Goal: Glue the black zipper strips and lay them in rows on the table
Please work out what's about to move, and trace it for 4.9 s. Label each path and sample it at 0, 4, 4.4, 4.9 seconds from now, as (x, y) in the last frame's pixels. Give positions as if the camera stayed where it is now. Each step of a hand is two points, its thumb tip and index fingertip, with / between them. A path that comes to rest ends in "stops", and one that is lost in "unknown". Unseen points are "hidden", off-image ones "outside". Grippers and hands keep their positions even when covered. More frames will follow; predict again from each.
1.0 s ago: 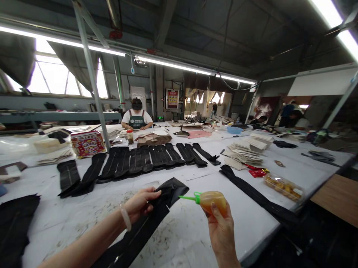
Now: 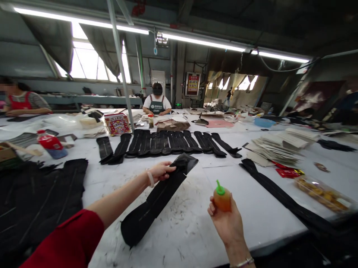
glue squeeze bottle with green nozzle: (223, 199) (196, 207) stops
black zipper strip: (154, 205) (264, 202) stops
black zipper strip: hidden hidden (158, 215) (163, 207)
right hand: (228, 192)/(218, 194) (220, 242)/(220, 232) (173, 265)/(169, 226) (171, 237)/(168, 241)

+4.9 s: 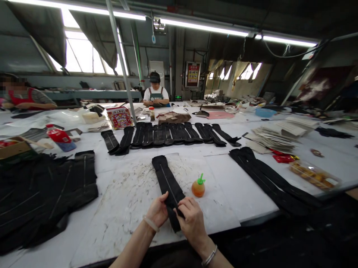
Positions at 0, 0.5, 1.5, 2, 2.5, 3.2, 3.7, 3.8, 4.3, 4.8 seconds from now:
glue squeeze bottle with green nozzle: (198, 188) (198, 188) (198, 188) (198, 188) (198, 188) (198, 188) (206, 189) (216, 184) (209, 180) (196, 176)
black zipper strip: (169, 188) (170, 186) (169, 186) (172, 190) (169, 191) (169, 195) (168, 196) (167, 196) (164, 198) (164, 198)
left hand: (170, 193)/(178, 194) (179, 201)/(177, 192) (181, 204)/(179, 195) (177, 209)/(177, 201) (174, 209)/(165, 212) (174, 215)/(180, 199) (174, 212)/(175, 203) (173, 210)/(174, 202) (168, 205)/(172, 200) (167, 207)/(171, 199)
right hand: (178, 209)/(175, 212) (189, 200)/(190, 200) (183, 211)/(175, 206) (178, 202)/(183, 195) (175, 209)/(180, 192) (200, 197)/(208, 184) (204, 196)/(205, 183) (218, 186)/(214, 176) (214, 178)/(209, 171) (194, 183)/(196, 164)

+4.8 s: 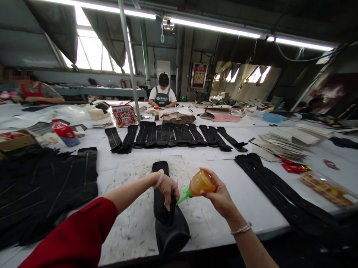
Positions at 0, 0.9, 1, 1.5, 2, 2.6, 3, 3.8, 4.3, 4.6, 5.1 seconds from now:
glue squeeze bottle with green nozzle: (201, 184) (196, 179) (198, 179) (204, 183) (211, 185) (219, 188) (232, 185) (239, 187) (241, 190) (241, 191) (255, 182)
black zipper strip: (166, 205) (165, 203) (166, 204) (166, 203) (168, 202) (171, 198) (176, 190) (177, 187) (179, 184) (181, 183) (182, 188)
left hand: (168, 215)/(173, 207) (166, 213)/(174, 209) (167, 213)/(174, 208) (165, 210)/(172, 204) (166, 207)/(171, 200) (170, 199)/(171, 192) (179, 187)/(176, 185) (184, 181)/(182, 181) (185, 177)/(183, 177) (188, 174)/(184, 174) (193, 167)/(183, 167)
right hand: (199, 192)/(201, 170) (197, 183)/(195, 166) (198, 183)/(195, 167) (207, 185)/(201, 170) (216, 188)/(208, 173) (226, 188)/(216, 180) (238, 184)/(231, 178) (245, 188)/(238, 178) (247, 193)/(240, 181) (249, 194)/(240, 182) (263, 182)/(253, 175)

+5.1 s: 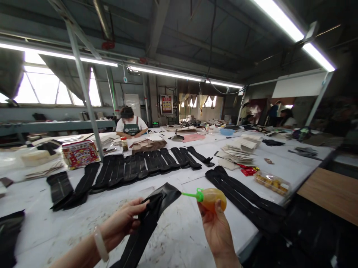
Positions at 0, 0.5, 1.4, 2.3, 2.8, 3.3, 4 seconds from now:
glue squeeze bottle with green nozzle: (212, 199) (214, 199) (207, 204) (198, 224) (192, 212) stops
black zipper strip: (143, 234) (149, 231) (148, 240) (124, 254) (123, 253) (137, 245) (137, 240)
left hand: (152, 204)/(145, 206) (159, 202)/(151, 204) (162, 199)/(157, 202) (136, 222)/(130, 217) (131, 239)/(130, 232) (136, 233)/(141, 234) (141, 239)/(151, 239)
right hand: (217, 198)/(211, 193) (217, 197)/(214, 193) (208, 204)/(214, 193) (203, 221)/(194, 223) (185, 217)/(191, 210) outside/(177, 241) (159, 253)/(157, 256)

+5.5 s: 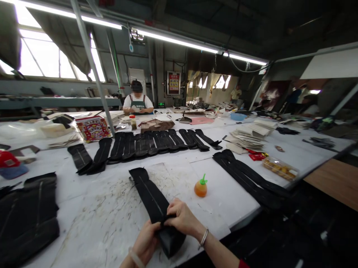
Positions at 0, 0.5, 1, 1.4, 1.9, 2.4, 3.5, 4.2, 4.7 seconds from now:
glue squeeze bottle with green nozzle: (201, 188) (201, 188) (201, 188) (201, 188) (201, 187) (201, 196) (176, 188) (175, 187) (180, 188)
black zipper strip: (154, 203) (152, 200) (149, 193) (151, 201) (152, 213) (147, 221) stops
right hand: (165, 220)/(167, 224) (162, 225)/(166, 217) (160, 231)/(164, 224) (196, 207)/(197, 204) (198, 193)/(200, 184) (207, 186)/(199, 181) (174, 194)/(173, 174) (175, 190)/(171, 174) (182, 190)/(176, 175)

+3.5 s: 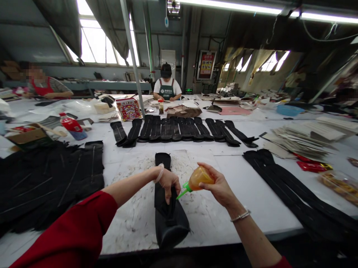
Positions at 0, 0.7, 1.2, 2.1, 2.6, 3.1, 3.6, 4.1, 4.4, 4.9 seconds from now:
glue squeeze bottle with green nozzle: (200, 179) (199, 177) (205, 180) (214, 187) (229, 184) (235, 181) (239, 184) (242, 187) (241, 188) (252, 181)
black zipper strip: (167, 200) (166, 200) (166, 199) (167, 196) (171, 185) (172, 185) (174, 182) (176, 178) (179, 176) (177, 179)
left hand: (167, 206)/(174, 202) (166, 208)/(173, 202) (165, 204)/(171, 197) (165, 197)/(170, 189) (175, 184)/(175, 178) (179, 180)/(178, 176) (181, 176)/(180, 174) (183, 171)/(181, 170) (187, 169)/(184, 168) (193, 160)/(183, 160)
right hand: (198, 185)/(198, 164) (200, 181)/(196, 163) (207, 183)/(201, 166) (220, 188)/(211, 172) (236, 183)/(229, 172) (243, 181)/(237, 170) (247, 184)/(242, 170) (250, 187)/(244, 173) (249, 188)/(243, 174) (264, 179)/(254, 171)

